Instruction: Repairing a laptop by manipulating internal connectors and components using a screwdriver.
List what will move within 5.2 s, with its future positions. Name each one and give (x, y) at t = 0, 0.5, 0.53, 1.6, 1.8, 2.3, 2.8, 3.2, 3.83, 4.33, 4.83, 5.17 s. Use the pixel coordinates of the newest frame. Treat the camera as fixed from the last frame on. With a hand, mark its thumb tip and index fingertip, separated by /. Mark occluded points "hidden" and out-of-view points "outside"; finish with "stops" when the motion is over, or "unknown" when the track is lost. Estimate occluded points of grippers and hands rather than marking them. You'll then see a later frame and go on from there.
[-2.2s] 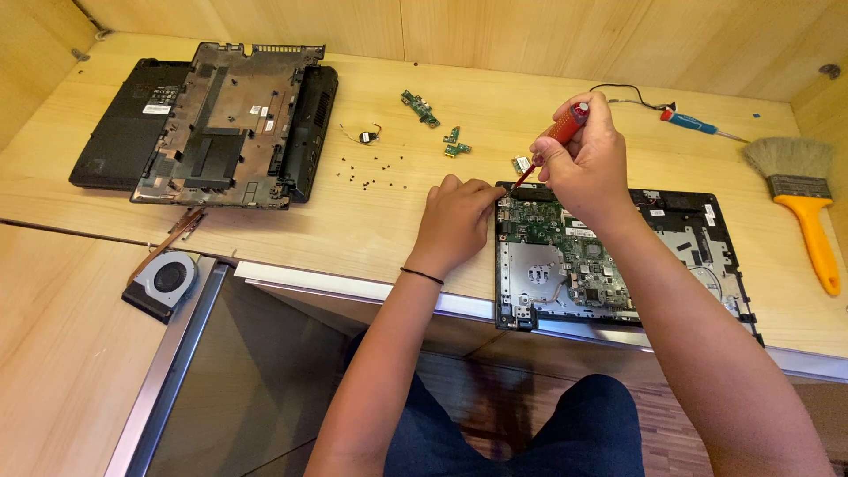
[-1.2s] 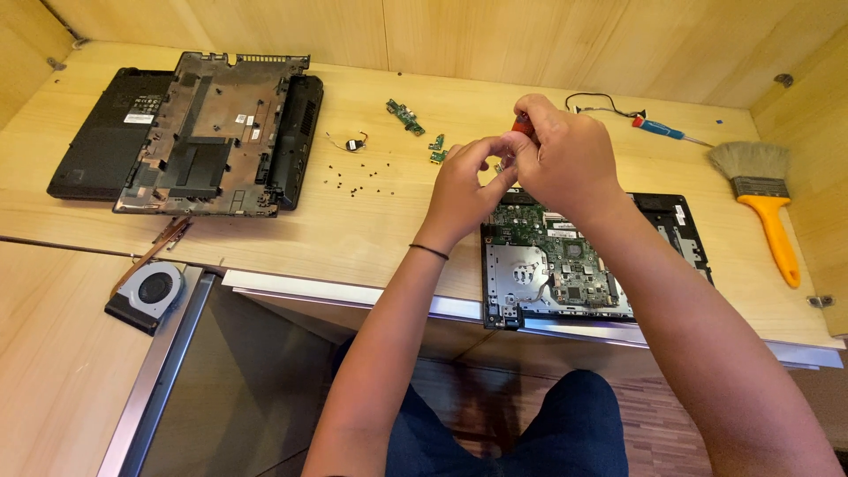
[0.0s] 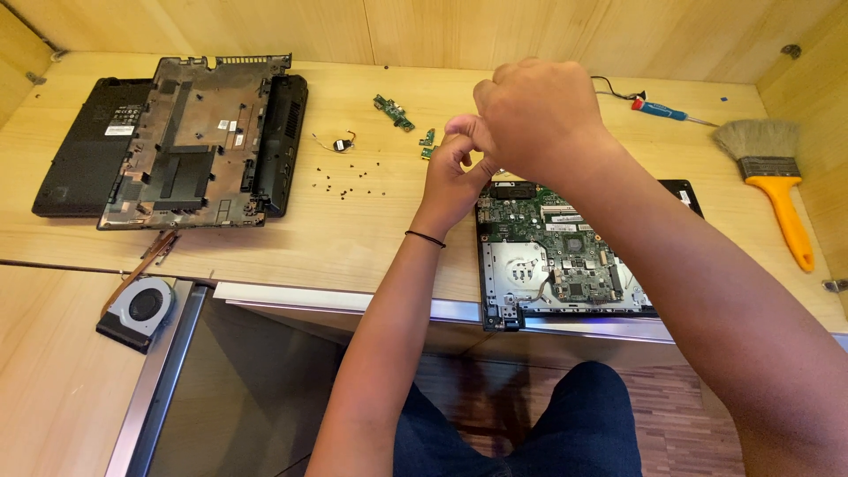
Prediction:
red screwdriver: (497, 146) (492, 173) (492, 171) (491, 175) (495, 163) (495, 163) (496, 144) (492, 161) (560, 167) (763, 275) (782, 372) (689, 374)
left hand: (498, 156)/(493, 161) (498, 154)/(485, 153) (497, 152)/(485, 141) (498, 151)/(494, 144) (494, 146)/(487, 140) (494, 153)/(493, 154) (501, 158)/(506, 147) (468, 138)/(482, 128) (368, 160)/(373, 161) (367, 162)/(372, 170) (421, 167)/(423, 168) (549, 285)/(547, 280)
right hand: (461, 120)/(504, 112) (464, 115)/(512, 117) (472, 125)/(499, 123) (500, 133)/(511, 118) (515, 142)/(491, 144) (505, 145)/(489, 139) (500, 140)/(484, 141) (484, 154)/(498, 141) (566, 161)/(578, 157) (793, 292)/(780, 287) (820, 393)/(813, 375) (717, 398)/(724, 368)

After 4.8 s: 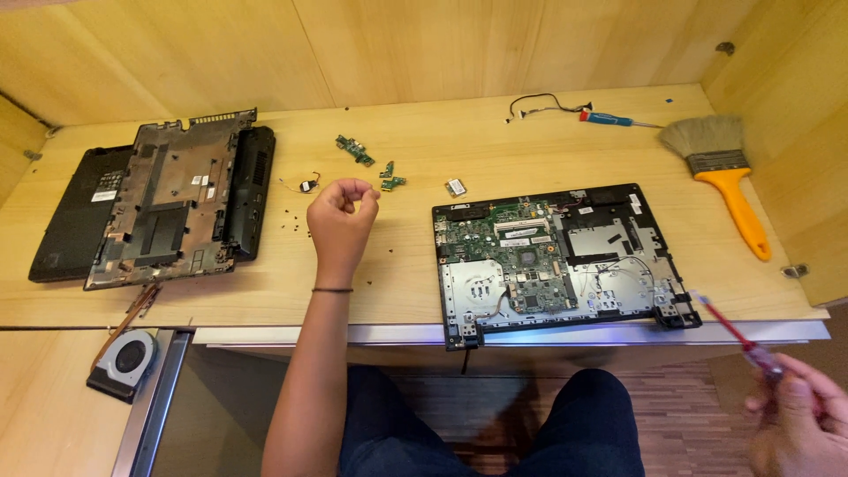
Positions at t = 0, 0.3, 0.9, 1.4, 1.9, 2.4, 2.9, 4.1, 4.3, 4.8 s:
red screwdriver: (761, 358) (637, 370) (611, 373) (614, 377) (614, 383) (611, 385) (613, 383) (600, 383) (604, 372) (575, 176)
tiny black screw: hidden hidden (518, 330) (525, 334) (522, 338) (520, 333) (518, 335) (501, 353) (503, 342) (517, 198)
left hand: (374, 196)/(374, 197) (495, 296)/(493, 292) (516, 322)/(517, 323) (519, 327)/(524, 330) (518, 333)/(519, 332) (514, 329)/(516, 332) (513, 332)/(511, 333) (500, 349)/(497, 350) (498, 348)/(490, 327) (481, 221)/(488, 209)
right hand: (798, 376)/(791, 359) (662, 391)/(670, 361) (634, 396)/(641, 366) (637, 405)/(645, 375) (636, 411)/(646, 380) (632, 418)/(645, 391) (636, 409)/(645, 382) (645, 415)/(683, 389) (654, 405)/(683, 380) (591, 161)/(614, 143)

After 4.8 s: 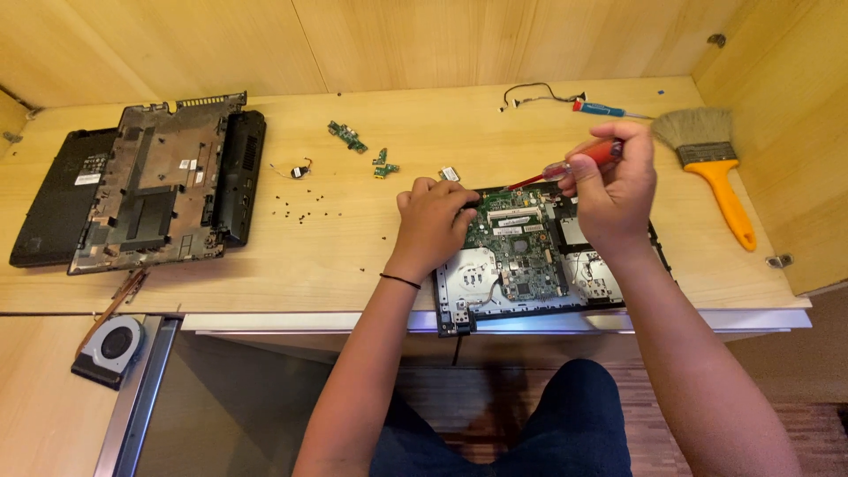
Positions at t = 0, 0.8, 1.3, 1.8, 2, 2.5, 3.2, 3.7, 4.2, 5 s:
red screwdriver: (562, 168) (523, 156) (501, 149) (489, 143) (495, 147) (481, 161) (482, 177) (482, 176) (482, 172) (529, 183)
tiny black screw: (505, 189) (482, 192) hidden hidden hidden hidden hidden hidden hidden hidden
left hand: (470, 213)/(476, 201) (465, 214)/(477, 205) (470, 208)/(476, 193) (498, 146)/(497, 137) (502, 159)/(489, 145) (492, 156)/(482, 151) (491, 157)/(476, 149) (488, 158)/(476, 154) (485, 156)/(479, 160) (315, 216)/(323, 221)
right hand: (577, 154)/(600, 136) (520, 142)/(531, 125) (482, 142)/(499, 124) (500, 132)/(483, 115) (493, 128)/(502, 121) (469, 132)/(482, 128) (464, 135)/(488, 128) (476, 134)/(489, 129) (490, 146)/(492, 146) (535, 179)/(543, 166)

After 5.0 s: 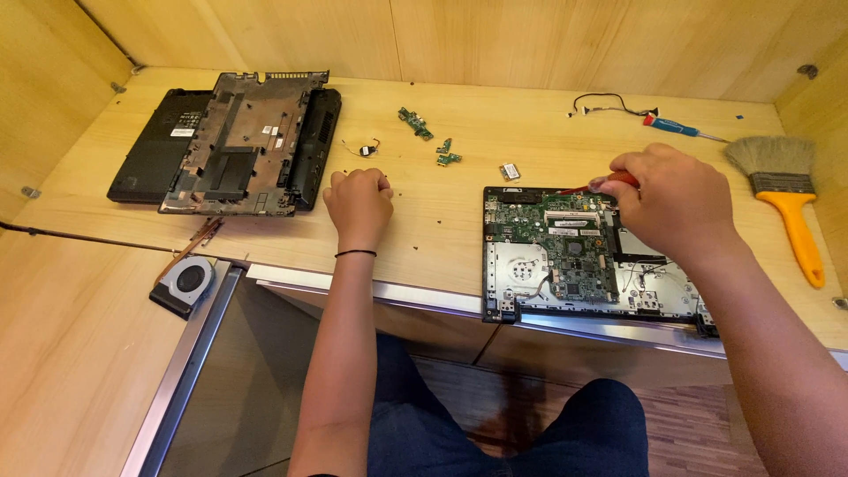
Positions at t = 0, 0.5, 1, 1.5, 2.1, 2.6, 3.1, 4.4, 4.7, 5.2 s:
red screwdriver: (599, 186) (607, 312) (610, 319) (617, 324) (617, 328) (687, 194) (639, 168) (597, 136) (595, 132) (593, 144)
tiny black screw: hidden hidden (517, 274) (523, 278) (529, 274) (614, 192) (585, 189) hidden hidden hidden
left hand: (380, 192)/(386, 198) (474, 242)/(477, 251) (510, 264)/(514, 271) (516, 265)/(520, 272) (522, 264)/(529, 262) (562, 227)/(572, 217) (560, 213)/(569, 203) (603, 157)/(595, 143) stops
right hand: (607, 182)/(616, 171) (628, 326)/(639, 306) (631, 341)/(644, 319) (637, 348)/(653, 325) (635, 354)/(652, 332) (703, 192)/(707, 184) (642, 160)/(644, 153) (596, 141)/(609, 120) (589, 135)/(603, 125) (588, 154)/(601, 128)

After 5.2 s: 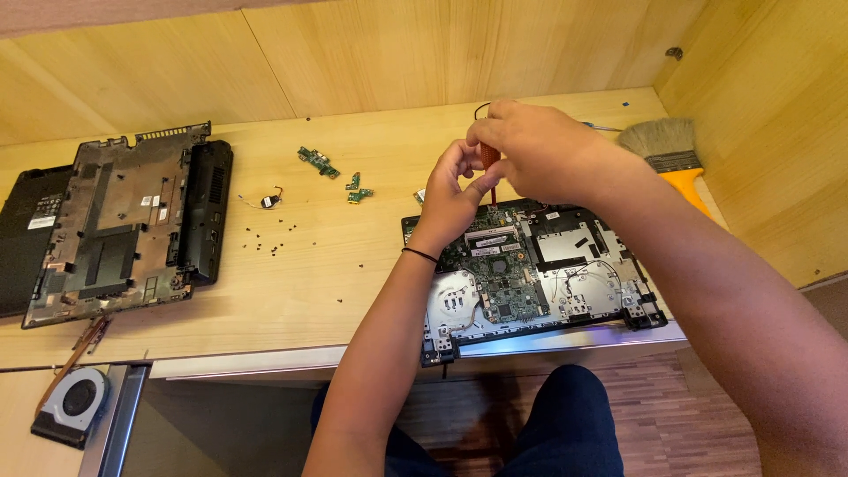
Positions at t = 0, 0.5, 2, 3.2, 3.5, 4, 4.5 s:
red screwdriver: (490, 162) hidden (539, 201) (560, 377) (561, 378) (570, 375) (651, 218)
tiny black screw: hidden hidden hidden hidden (463, 334) (472, 330) (558, 174)
left hand: (498, 175)/(492, 164) (511, 192)/(503, 183) (289, 228)/(295, 218) (440, 326)/(438, 321) (458, 335)/(457, 329) (469, 332)/(468, 330) (491, 266)/(496, 251)
right hand: (487, 174)/(494, 146) (480, 172)/(513, 158) (557, 202)/(565, 196) (581, 400)/(586, 370) (581, 396)/(588, 367) (589, 396)/(598, 365) (676, 236)/(717, 227)

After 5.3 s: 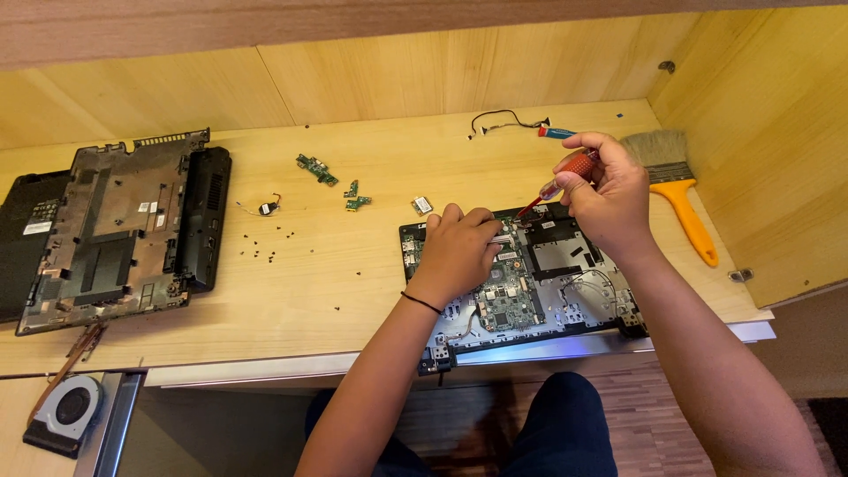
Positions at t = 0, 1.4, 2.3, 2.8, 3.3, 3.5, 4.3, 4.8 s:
red screwdriver: (556, 184) (522, 158) (522, 182) (524, 179) (520, 195) (519, 201) (669, 318) (687, 347)
left hand: (494, 249)/(499, 229) (527, 191)/(523, 176) (527, 197)/(524, 179) (523, 195)/(523, 180) (522, 198)/(523, 190) (505, 187)/(509, 177) (254, 272)/(256, 263) (269, 257)/(270, 264)
right hand: (556, 173)/(566, 146) (514, 161)/(529, 151) (518, 167)/(536, 161) (518, 173)/(526, 174) (524, 186)/(534, 180) (523, 182)/(536, 174) (681, 326)/(689, 312) (695, 359)/(704, 344)

